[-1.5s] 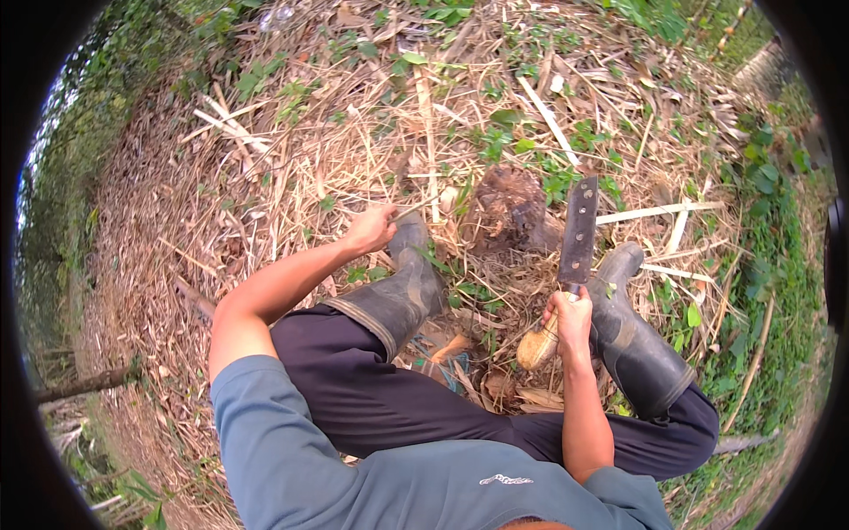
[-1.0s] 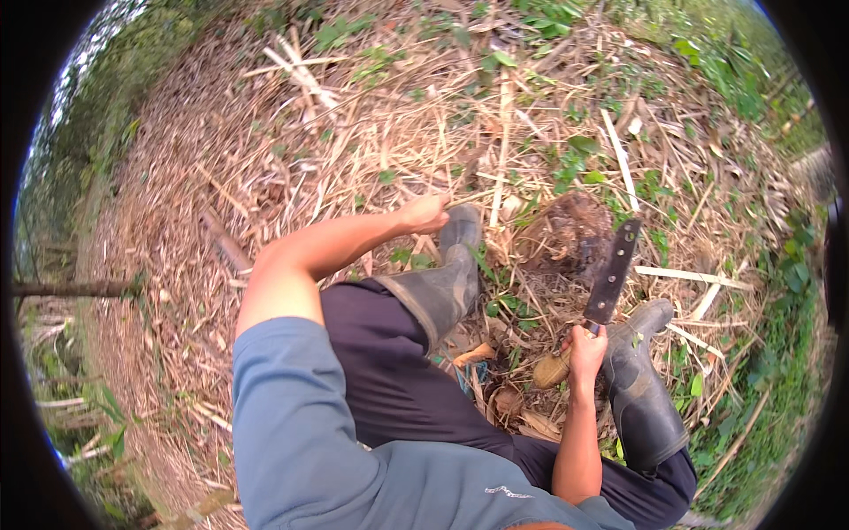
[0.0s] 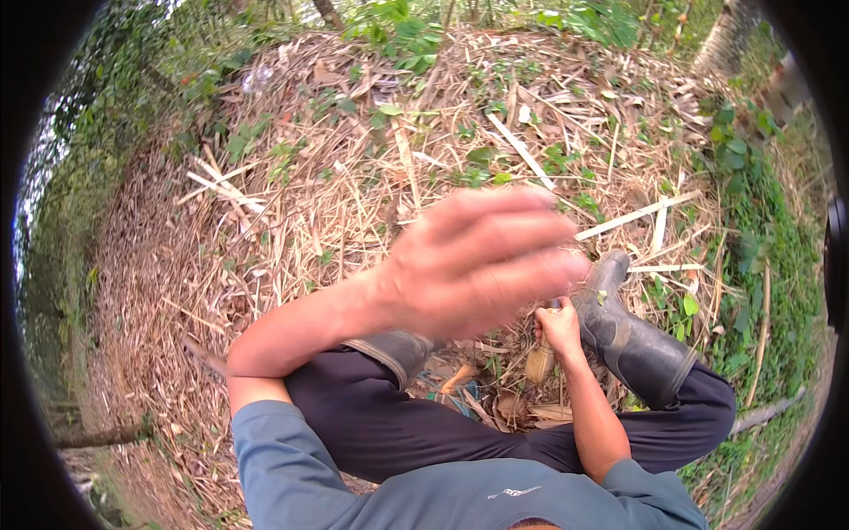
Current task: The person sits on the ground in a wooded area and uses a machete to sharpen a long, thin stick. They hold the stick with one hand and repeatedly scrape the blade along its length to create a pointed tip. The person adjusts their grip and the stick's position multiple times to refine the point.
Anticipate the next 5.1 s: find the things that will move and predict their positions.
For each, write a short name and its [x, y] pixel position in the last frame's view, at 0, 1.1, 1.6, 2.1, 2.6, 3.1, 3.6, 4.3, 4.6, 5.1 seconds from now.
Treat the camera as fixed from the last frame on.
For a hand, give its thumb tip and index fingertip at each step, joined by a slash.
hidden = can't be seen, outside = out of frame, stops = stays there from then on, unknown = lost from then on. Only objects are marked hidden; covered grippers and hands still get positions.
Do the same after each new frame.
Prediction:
machete with perforated blade and wooden handle: [547, 342] [555, 196] stops
long curved thin stick: hidden hidden [564, 122] [617, 84] [643, 115] [499, 189] [457, 218] [450, 244] [564, 89] outside
straight thin stick: hidden hidden hidden [612, 86] [644, 125] [514, 190] [481, 221] [435, 256] [533, 101] [415, 9]
left hand: [513, 270]/[560, 264] [499, 227]/[490, 205] [499, 234]/[482, 219] [501, 234]/[491, 212] [506, 217]/[495, 203] [416, 108]/[443, 104] [363, 109]/[379, 112] [370, 128]/[384, 137] [378, 110]/[387, 113] outside
right hand: [538, 311]/[547, 304] [551, 222]/[565, 212] [599, 146]/[603, 136] [618, 104]/[616, 101] [662, 133]/[642, 127] [562, 297]/[562, 276] [542, 317]/[537, 328] [531, 341]/[531, 339] [576, 182]/[570, 170] [519, 22]/[511, 19]

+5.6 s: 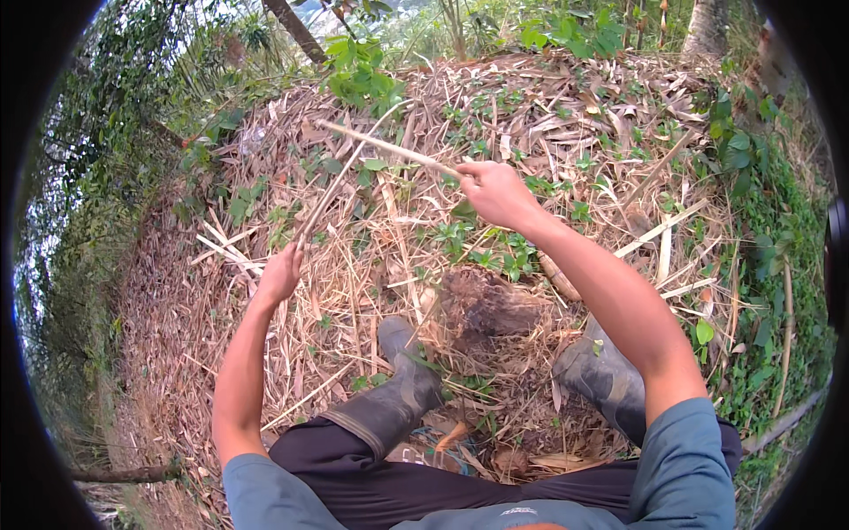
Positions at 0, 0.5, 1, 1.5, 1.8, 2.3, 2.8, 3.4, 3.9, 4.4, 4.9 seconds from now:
long curved thin stick: [305, 233] [259, 288] [247, 330] [283, 367] [281, 371] [258, 339] [185, 159] [216, 95] [209, 87] [193, 82] [225, 157]
straight thin stick: [395, 148] [602, 212] [629, 241] [648, 254] [639, 250] [617, 244] stops
left hand: [300, 252]/[296, 246] [258, 299]/[253, 300] [250, 338]/[242, 345] [282, 377]/[277, 380] [280, 381]/[276, 386] [253, 344]/[252, 349] [190, 163]/[174, 160] [224, 91]/[207, 92] [226, 79]/[210, 86] [227, 73]/[215, 82] [234, 155]/[219, 167]
right hand: [466, 180]/[463, 171] [636, 285]/[638, 275] [670, 299]/[676, 295] [704, 330]/[709, 325] [692, 335]/[697, 334] [674, 335]/[677, 335] [659, 332]/[663, 331] [651, 334]/[655, 327] stops

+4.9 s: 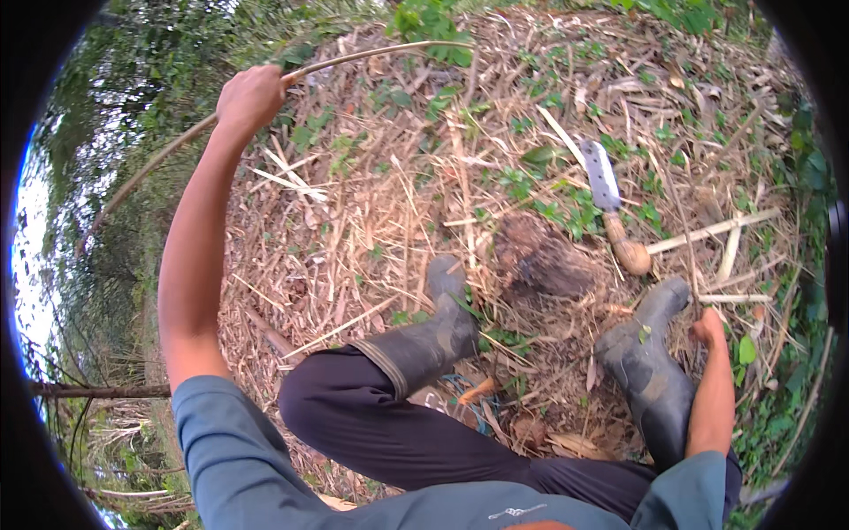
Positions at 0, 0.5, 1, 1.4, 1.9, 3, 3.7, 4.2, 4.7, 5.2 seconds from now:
machete with perforated blade and wooden handle: [609, 208] [609, 208] [606, 208] [639, 181] [539, 216] [539, 233] [667, 228] [579, 249] [575, 265] [571, 255]
long curved thin stick: [279, 82] [306, 234] [429, 335] [489, 342] [494, 364] [493, 446] [414, 246] [478, 249] [507, 239] [526, 229]
straight thin stick: [683, 225] [664, 256] stops
left hand: [288, 81]/[271, 93] [300, 246]/[293, 261] [414, 428]/[412, 434] [471, 437]/[468, 434] [484, 449]/[477, 444] [482, 463]/[476, 454] [405, 259]/[402, 252] [464, 257]/[465, 257] [503, 245]/[493, 250] [521, 236]/[515, 231]
right hand: [696, 330]/[700, 324] [653, 235]/[662, 223] [613, 243]/[627, 220] [643, 230]/[644, 223] [584, 248]/[594, 227] [584, 251]/[596, 233] [657, 288]/[670, 278] [595, 290]/[611, 272] [591, 303]/[604, 287] [588, 296]/[606, 280]

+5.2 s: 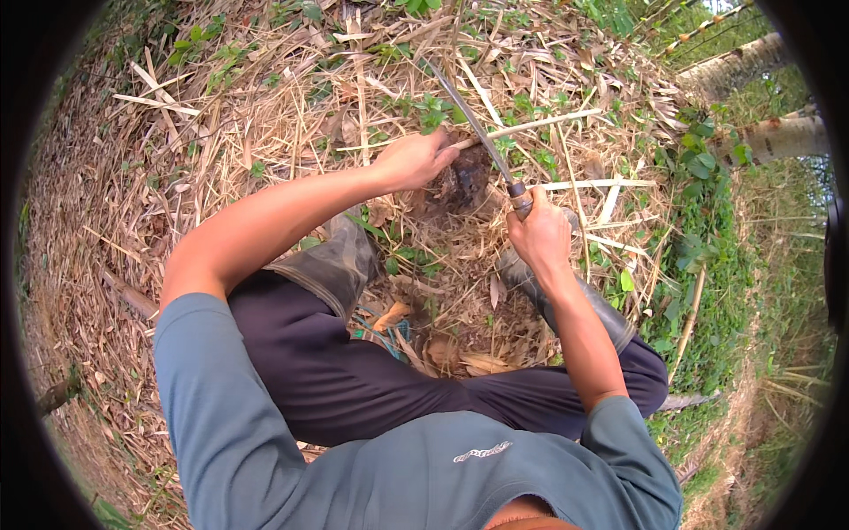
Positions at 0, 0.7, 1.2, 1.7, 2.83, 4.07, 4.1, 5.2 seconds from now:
machete with perforated blade and wooden handle: [507, 172] [509, 175] [513, 164] [504, 154] [488, 158] [683, 58] [685, 73] [542, 220]
long curved thin stick: [458, 146] [371, 144] [414, 150] [415, 171] [437, 154] [430, 160] [429, 158] [392, 184]
left hand: [455, 150]/[442, 148] [264, 27]/[274, 50] [391, 162]/[377, 164] [402, 178]/[384, 190] [412, 163]/[398, 177] [430, 158]/[417, 175] [431, 156]/[418, 174] [394, 188]/[401, 194]
right hand: [515, 212]/[531, 200] [515, 216]/[530, 203] [516, 210]/[531, 197] [509, 191]/[524, 172] [502, 200]/[520, 185] [568, 110]/[579, 94] [555, 124]/[565, 110] [534, 260]/[538, 260]

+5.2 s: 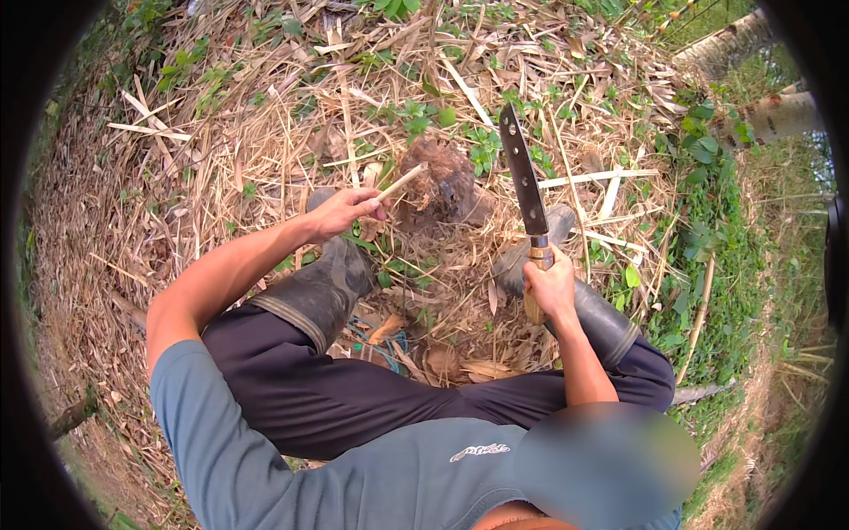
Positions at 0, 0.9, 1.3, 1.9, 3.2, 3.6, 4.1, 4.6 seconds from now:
machete with perforated blade and wooden handle: [535, 223] [502, 174] [493, 174] [482, 163] [478, 173] [538, 188] [551, 196] [547, 198]
long curved thin stick: [378, 197] [381, 180] [343, 196] [336, 197] [370, 195] [424, 204] [464, 234] [459, 240]
left hand: [380, 202]/[389, 206] [407, 184]/[402, 170] [411, 184]/[411, 173] [400, 179]/[403, 169] [397, 186]/[378, 207] [432, 202]/[399, 227] [460, 227]/[412, 272] [456, 234]/[411, 279]
right hand: [529, 264]/[533, 264] [499, 201]/[513, 191] [492, 201]/[506, 193] [491, 190]/[500, 181] [485, 203]/[497, 197] [495, 209]/[489, 199] [506, 233]/[496, 213] [505, 230]/[497, 219]

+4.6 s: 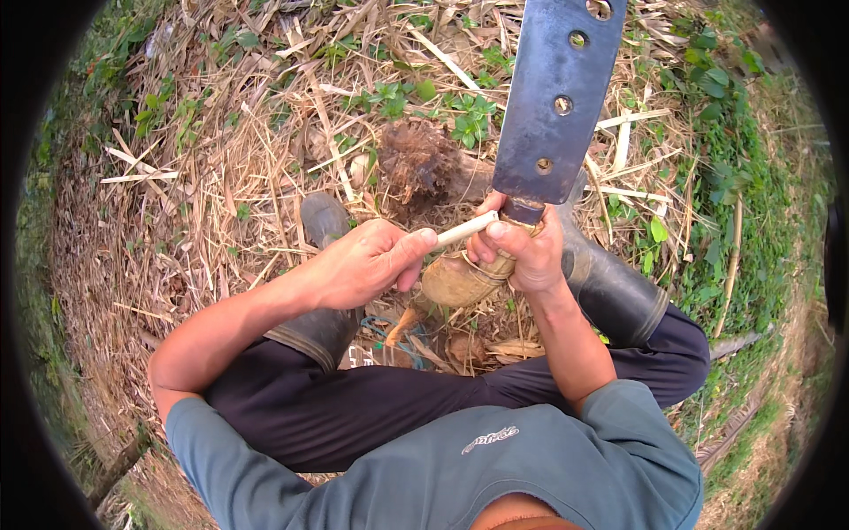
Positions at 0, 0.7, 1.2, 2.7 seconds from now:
machete with perforated blade and wooden handle: [536, 172] [634, 160] [597, 149] [549, 14]
long curved thin stick: [440, 240] [440, 144] [427, 135] hidden
left hand: [434, 235]/[398, 289] [320, 164]/[305, 170] [310, 170]/[294, 183] [294, 305]/[270, 307]
right hand: [491, 220]/[481, 206] [608, 155]/[602, 157] [569, 157]/[564, 166] [568, 48]/[579, 44]

